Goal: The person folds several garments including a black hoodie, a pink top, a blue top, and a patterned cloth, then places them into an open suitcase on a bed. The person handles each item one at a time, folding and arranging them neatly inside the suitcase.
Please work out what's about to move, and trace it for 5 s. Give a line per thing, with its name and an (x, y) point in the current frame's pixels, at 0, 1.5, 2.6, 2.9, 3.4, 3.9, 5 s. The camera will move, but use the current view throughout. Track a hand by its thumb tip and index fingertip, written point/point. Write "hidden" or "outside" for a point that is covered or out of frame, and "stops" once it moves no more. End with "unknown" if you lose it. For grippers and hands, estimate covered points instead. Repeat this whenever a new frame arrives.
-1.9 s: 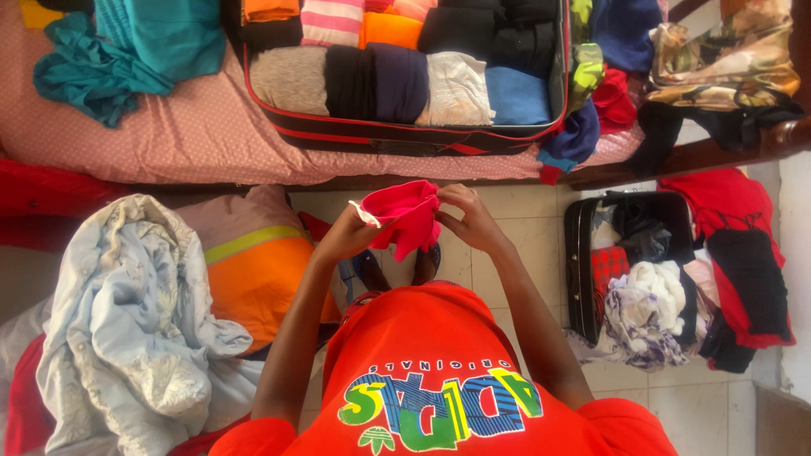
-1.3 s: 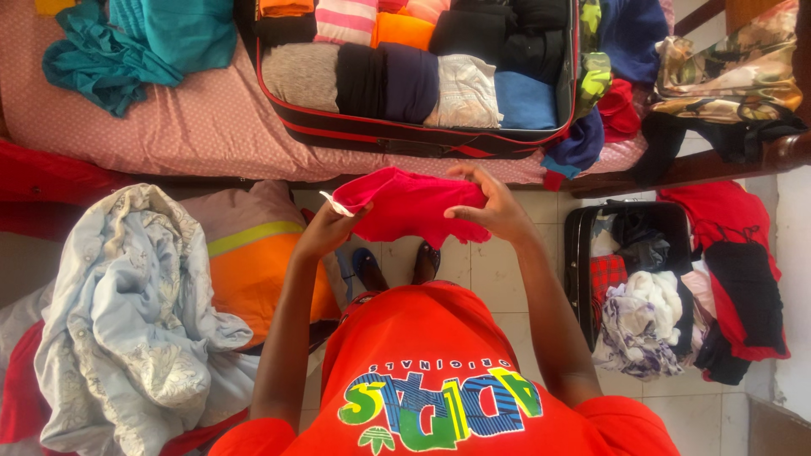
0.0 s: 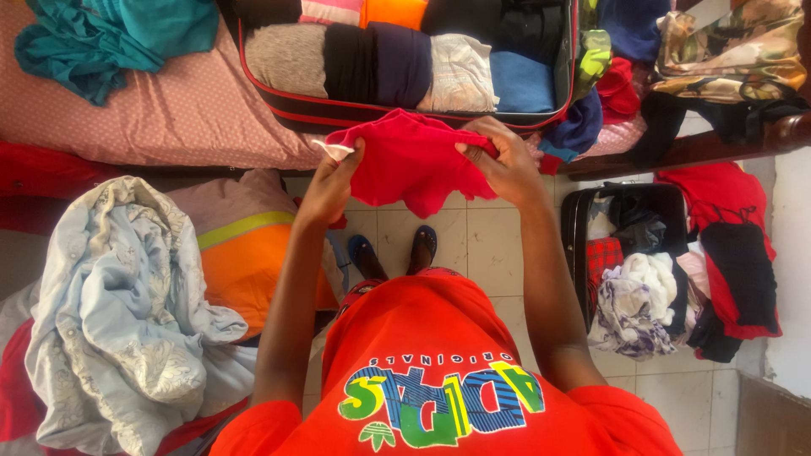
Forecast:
pink top: (412, 158) (417, 158) (432, 142) (422, 159) (425, 150) (401, 163) (413, 158)
left hand: (360, 143)/(370, 146) (409, 188)/(384, 102) (421, 183)/(435, 179) (410, 165)/(423, 155) (425, 207)/(410, 156) (408, 199)/(404, 189) (399, 171)/(376, 146)
right hand: (455, 146)/(458, 140) (431, 169)/(426, 149) (432, 178)/(431, 145) (426, 189)/(431, 163) (455, 163)/(454, 141) (427, 167)/(430, 153) (415, 164)/(418, 152)

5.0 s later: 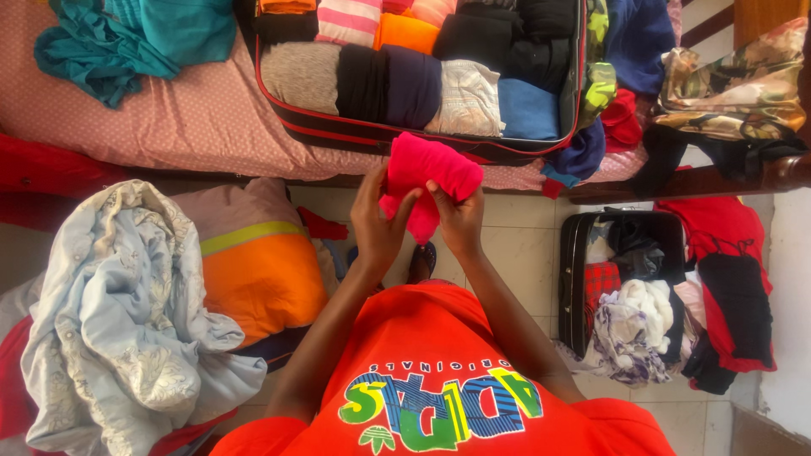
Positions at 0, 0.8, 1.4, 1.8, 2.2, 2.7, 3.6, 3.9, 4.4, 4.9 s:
pink top: (428, 177) (424, 185) (443, 133) (456, 90) outside outside (440, 57) (438, 55) (423, 77) (414, 81)
left hand: (415, 189)/(393, 164) (429, 193)/(422, 167) (441, 122)/(434, 106) (450, 15)/(449, 12) outside outside (436, 52)/(433, 29) (430, 49)/(431, 36) (427, 84)/(431, 79) (402, 68)/(401, 48)
right hand: (429, 183)/(433, 172) (421, 194)/(428, 171) (441, 196)/(446, 184) (464, 200)/(455, 180) (438, 134)/(431, 107) outside (487, 24)/(482, 10) (498, 21)/(498, 16) (501, 93)/(501, 88) (501, 80)/(493, 67)

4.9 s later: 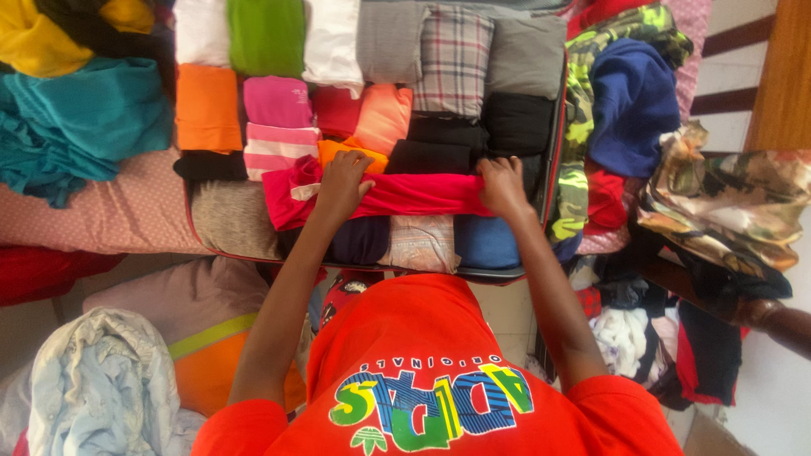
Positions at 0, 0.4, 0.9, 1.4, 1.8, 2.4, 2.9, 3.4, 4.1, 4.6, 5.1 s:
pink top: (387, 193) (387, 182) (399, 189) (414, 190) (415, 188) (445, 180) (451, 174) (466, 166) (462, 176) (423, 192) (386, 174)
left hand: (372, 184)/(370, 162) (354, 175)/(357, 166) (275, 187)/(270, 189) (317, 209)/(311, 197) (336, 200)/(335, 192) (400, 192)/(385, 168) (405, 169)/(387, 162) (430, 183)/(426, 179) (467, 189)/(455, 170) (396, 174)/(400, 186) (325, 158)/(349, 157)
right hand: (487, 183)/(479, 167) (480, 149)/(479, 130) (294, 185)/(298, 160) (327, 203)/(332, 180) (329, 237)/(348, 200) (406, 208)/(422, 198) (378, 213)/(406, 180) (468, 188)/(472, 178) (484, 191)/(520, 181) (401, 218)/(443, 177) (386, 172)/(387, 164)

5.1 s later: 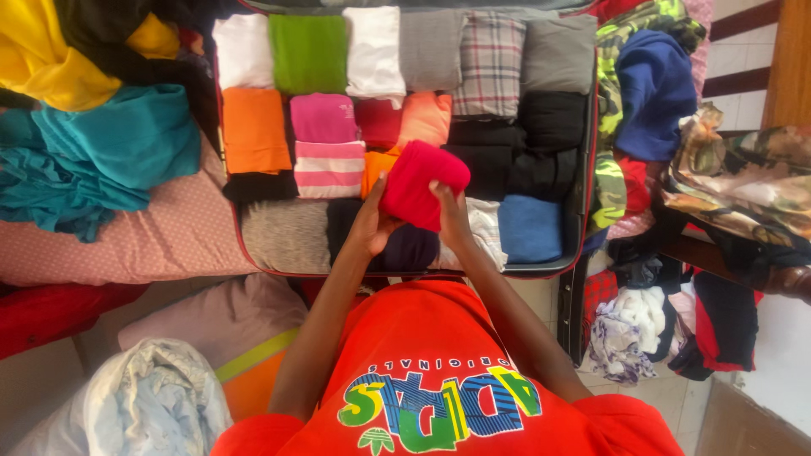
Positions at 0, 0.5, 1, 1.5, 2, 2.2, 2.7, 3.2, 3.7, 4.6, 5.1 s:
pink top: (423, 184) (396, 123) (387, 120) (379, 122) (377, 124) (370, 118) (376, 121) (325, 115) stops
turquoise garment with white drawstring: (132, 134) (132, 134) (132, 134) (132, 134) (132, 134) (132, 134) (132, 134) (132, 134) (132, 134) (114, 140) (138, 198)
left hand: (379, 177)/(397, 173) (368, 134)/(378, 132) (373, 120)/(367, 91) (351, 119)/(341, 92) (346, 121)/(341, 100) (338, 112)/(332, 97) (350, 124)/(330, 93) (318, 171)/(318, 157) (193, 229)/(199, 220) (128, 182)/(131, 179) (130, 219)/(153, 206)
right hand: (435, 185)/(432, 176) (401, 115)/(396, 113) (386, 133)/(386, 124) (397, 110)/(407, 113) (392, 105)/(404, 104) (382, 112)/(408, 95) (355, 136)/(361, 105) (336, 185)/(326, 159) (207, 233)/(201, 227) (122, 156)/(89, 112) (107, 191)/(121, 195)

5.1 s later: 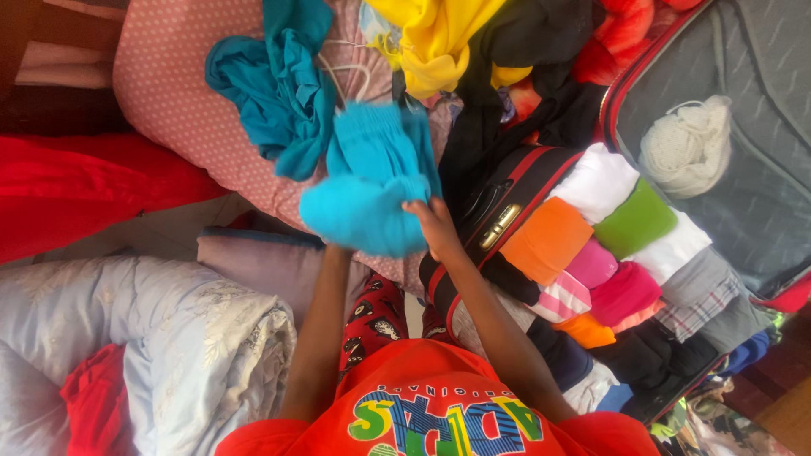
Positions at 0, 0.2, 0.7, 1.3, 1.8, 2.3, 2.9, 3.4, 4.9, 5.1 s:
teal long-sleeved top: (279, 91) (279, 91) (289, 87) (304, 116) (385, 240) (403, 362) (487, 396) outside outside outside
turquoise garment with white drawstring: (373, 184) (380, 231) (417, 196) (411, 184) (399, 252) stops
left hand: (347, 192)/(367, 190) (340, 194)/(354, 188) (365, 171)/(353, 157) (330, 198)/(326, 201) (415, 353)/(421, 351) (387, 358)/(410, 347) (398, 386)/(407, 378) outside outside outside
right hand: (409, 207)/(406, 209) (416, 224)/(414, 228) (433, 182)/(461, 167) (414, 180)/(453, 151) (400, 268)/(400, 242) outside/(461, 422) outside outside outside outside

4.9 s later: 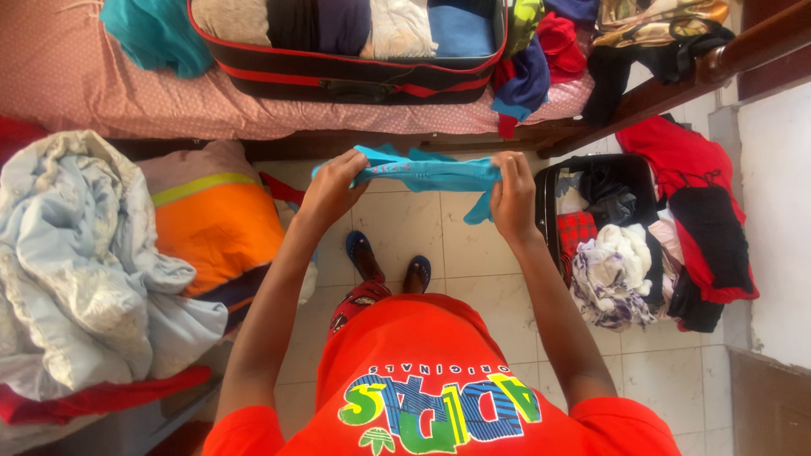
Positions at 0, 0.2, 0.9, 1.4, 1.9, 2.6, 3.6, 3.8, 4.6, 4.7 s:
teal long-sleeved top: (421, 174) (438, 183) (439, 226) (390, 251) (415, 223) (416, 241) (423, 212) (415, 198) (411, 216) (410, 210)
left hand: (369, 180)/(367, 168) (382, 192)/(371, 174) (372, 210)/(380, 210) (407, 263)/(415, 256) (388, 238)/(389, 221) (407, 258)/(409, 226) (370, 195)/(365, 194) (375, 199)/(372, 196) (346, 191)/(352, 194) (360, 176)/(361, 180)
right hand: (503, 174)/(495, 158) (528, 169)/(521, 161) (514, 195)/(530, 189) (424, 231)/(417, 224) (429, 219)/(419, 217) (432, 235)/(428, 229) (497, 207)/(504, 200) (493, 195)/(502, 192) (487, 195)/(491, 202) (468, 173)/(482, 190)

